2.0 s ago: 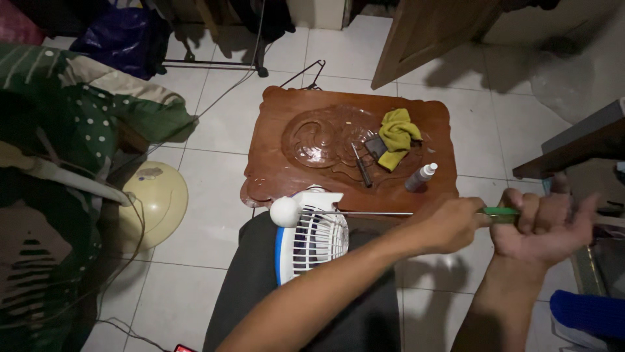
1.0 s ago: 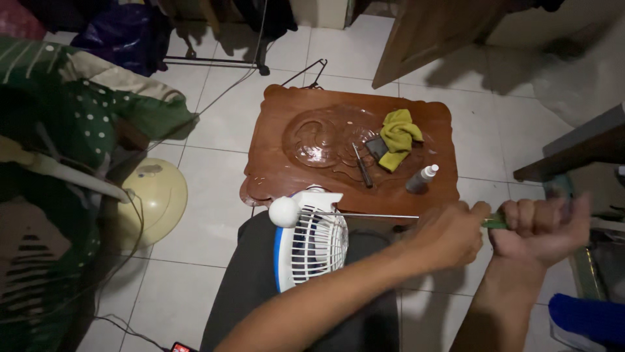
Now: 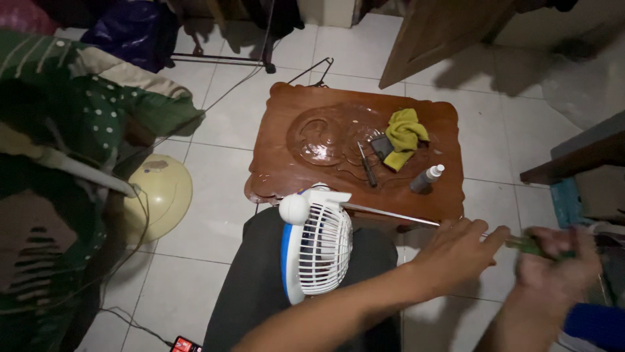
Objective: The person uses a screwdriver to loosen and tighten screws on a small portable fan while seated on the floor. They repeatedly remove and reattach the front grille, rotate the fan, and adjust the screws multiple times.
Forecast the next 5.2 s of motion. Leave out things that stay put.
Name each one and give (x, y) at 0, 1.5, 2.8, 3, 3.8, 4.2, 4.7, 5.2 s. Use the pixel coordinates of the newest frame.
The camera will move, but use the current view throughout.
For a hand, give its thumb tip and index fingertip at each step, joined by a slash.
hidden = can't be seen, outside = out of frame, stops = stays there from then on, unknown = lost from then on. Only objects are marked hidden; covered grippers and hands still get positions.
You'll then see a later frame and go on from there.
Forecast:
blue and white cartoon fan: (315, 248) (307, 241) (300, 248) (297, 248) (303, 244) (308, 239) (326, 229) (338, 225)
long green-handled screwdriver: (439, 226) (352, 181) (308, 156) stops
white dome-shaped plastic cap: (287, 208) (281, 208) (281, 206) (281, 205) (285, 210) (284, 205) (267, 181) (274, 154)
left hand: (490, 262)/(498, 234) (285, 222)/(293, 193) (288, 222)/(294, 192) (287, 221)/(295, 191) (293, 228)/(302, 196) (293, 222)/(300, 192) (263, 189)/(273, 170) (267, 153)/(275, 144)
right hand: (583, 232)/(578, 242) (400, 203)/(397, 204) (290, 224)/(297, 190) (293, 225)/(301, 190) (312, 236)/(318, 201) (319, 234)/(324, 198) (363, 218)/(375, 184) (389, 205)/(394, 178)

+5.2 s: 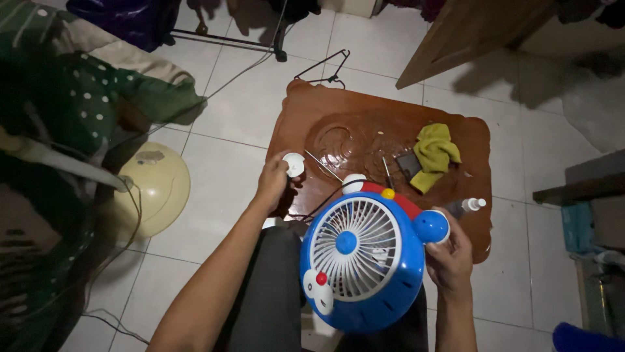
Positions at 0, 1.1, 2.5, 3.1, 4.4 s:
blue and white cartoon fan: (364, 256) (363, 256) (363, 265) (364, 267) (371, 270)
left hand: (285, 163)/(293, 151) (297, 177)/(295, 151) (394, 246)/(405, 210) (388, 247)/(403, 219) (368, 250)/(387, 224)
right hand: (430, 244)/(434, 210) (410, 246)/(420, 209) (391, 253)/(396, 211) (390, 250)/(394, 209) (378, 253)/(383, 212)

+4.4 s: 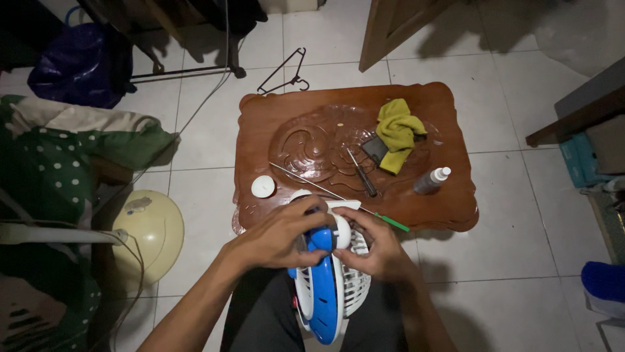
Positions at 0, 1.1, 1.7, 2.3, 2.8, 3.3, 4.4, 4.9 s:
blue and white cartoon fan: (330, 276) (325, 269) (338, 266) (324, 288) (310, 319) (316, 322) (309, 281) (302, 281)
left hand: (319, 258)/(332, 226) (306, 232)/(296, 206) (287, 241)/(293, 240) (276, 257)/(279, 248) (280, 293)/(271, 270) (283, 312)/(267, 287) (263, 271)/(261, 242) (260, 268)/(266, 241)
right hand: (338, 255)/(336, 212) (350, 245)/(352, 207) (408, 239)/(409, 206) (411, 243)/(394, 233) (339, 234)/(341, 224) (361, 214)/(356, 209) (296, 321)/(321, 295) (294, 329)/(310, 306)

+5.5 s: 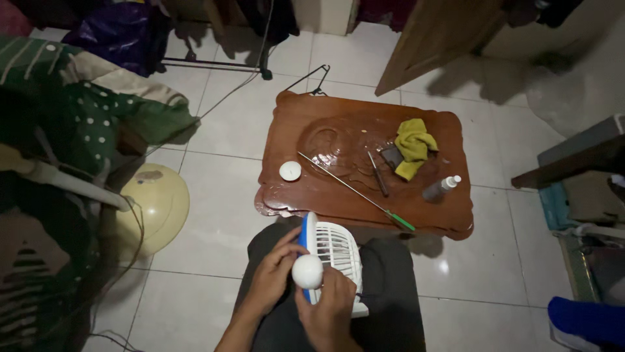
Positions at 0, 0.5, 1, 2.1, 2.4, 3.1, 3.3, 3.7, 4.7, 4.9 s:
blue and white cartoon fan: (327, 259) (337, 262) (335, 271) (337, 274) (339, 275) (336, 274) (332, 271) stops
long green-handled screwdriver: (356, 192) (356, 192) (356, 192) (356, 192) (356, 190) (410, 218) (430, 244) (425, 254) (449, 225) (447, 212)
left hand: (294, 257)/(308, 256) (302, 265)/(309, 254) (317, 290)/(315, 249) (322, 282)/(317, 246) (333, 280)/(329, 248) (314, 240)/(314, 222) (305, 222)/(309, 212) (300, 217)/(307, 210) (303, 214)/(312, 209) (302, 211)/(312, 209)
right hand: (301, 287)/(320, 270) (294, 288)/(319, 270) (318, 291)/(327, 249) (363, 254)/(359, 234) (379, 212)/(386, 201) (454, 246)/(448, 235) (478, 268)/(473, 257) (471, 274)/(462, 263) (487, 239)/(457, 218) (470, 232)/(444, 203)

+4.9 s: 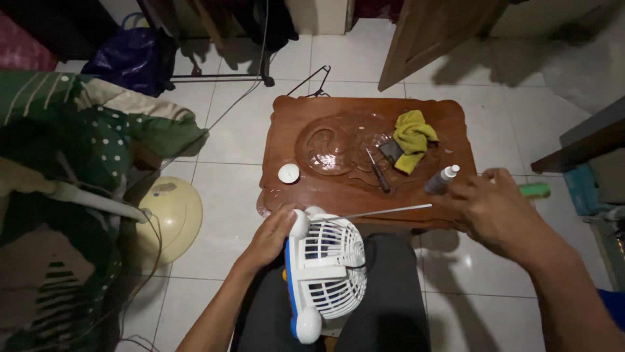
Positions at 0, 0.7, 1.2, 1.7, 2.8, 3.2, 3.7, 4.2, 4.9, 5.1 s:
long green-handled screwdriver: (426, 206) (422, 210) (425, 208) (423, 216) (423, 214) (420, 214) (427, 217) (424, 215) (421, 212) (418, 216)
left hand: (291, 215)/(303, 213) (437, 224)/(431, 205) (415, 218)/(426, 208) (458, 216)/(455, 211) (491, 222)/(497, 205) (493, 215)/(485, 209) (487, 227)/(503, 210) (502, 225)/(497, 209) (494, 222)/(490, 209) (486, 223)/(488, 207)
right hand: (456, 226)/(428, 198) (448, 223)/(434, 206) (535, 182)/(522, 183) (545, 178)/(529, 173) (537, 172)/(519, 171) (521, 191)/(514, 191) (527, 192)/(507, 202) (536, 190)/(513, 208) (530, 191)/(514, 206) (516, 198)/(501, 198)

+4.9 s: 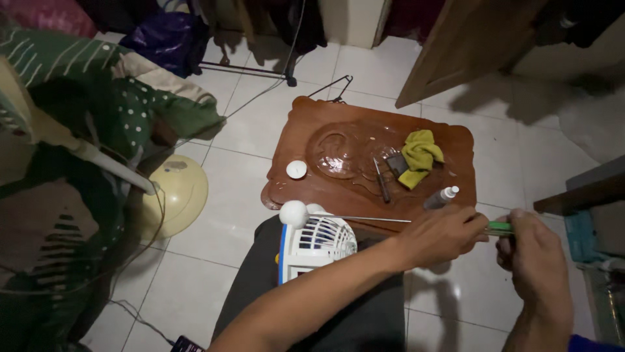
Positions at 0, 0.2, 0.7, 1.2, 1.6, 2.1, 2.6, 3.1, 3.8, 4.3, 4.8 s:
left hand: (482, 241)/(479, 229) (473, 241)/(478, 227) (489, 248)/(486, 230) (493, 240)/(486, 231) (488, 240)/(484, 227) (485, 242)/(489, 231) (491, 246)/(491, 236) (502, 246)/(493, 233) (492, 241)/(485, 234) (491, 246)/(488, 233) (490, 246)/(484, 234)
right hand: (521, 219)/(505, 231) (507, 223)/(493, 222) (520, 217)/(498, 235) (527, 221)/(507, 230) (519, 213)/(507, 229) (519, 221)/(508, 238) (529, 220)/(508, 238) (514, 230)/(504, 227) (514, 229)/(506, 223) (513, 233)/(500, 231) (515, 229)/(506, 233)

